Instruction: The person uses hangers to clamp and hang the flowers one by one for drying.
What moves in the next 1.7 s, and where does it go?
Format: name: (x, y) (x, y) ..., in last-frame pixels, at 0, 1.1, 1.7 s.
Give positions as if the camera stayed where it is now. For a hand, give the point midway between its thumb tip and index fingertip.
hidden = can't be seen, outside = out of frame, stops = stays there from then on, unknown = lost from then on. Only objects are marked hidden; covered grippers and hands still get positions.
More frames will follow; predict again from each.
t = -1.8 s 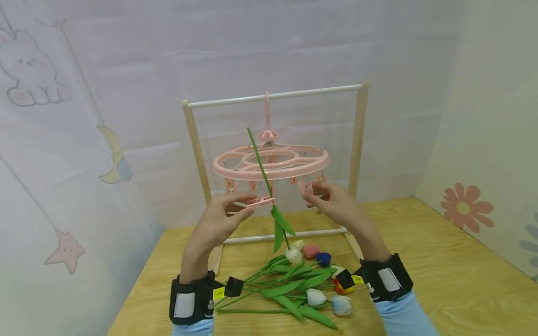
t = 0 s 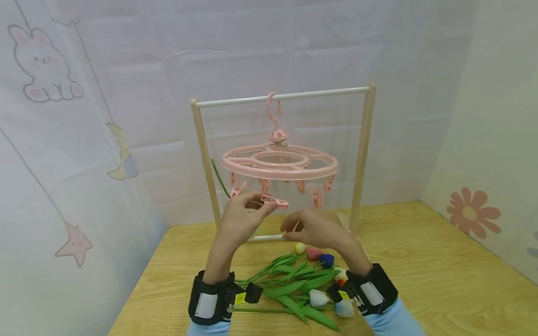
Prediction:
dark blue tulip: (287, 273) (287, 273) (304, 237)
right hand: (288, 239) (299, 273) (317, 243)

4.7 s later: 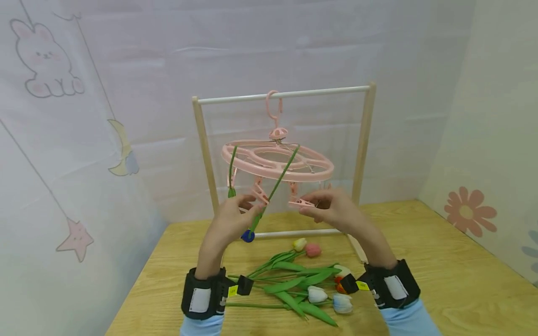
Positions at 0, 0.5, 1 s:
dark blue tulip: (270, 197) (248, 195) (248, 195)
left hand: (269, 205) (276, 218) (286, 212)
right hand: (305, 210) (291, 216) (286, 218)

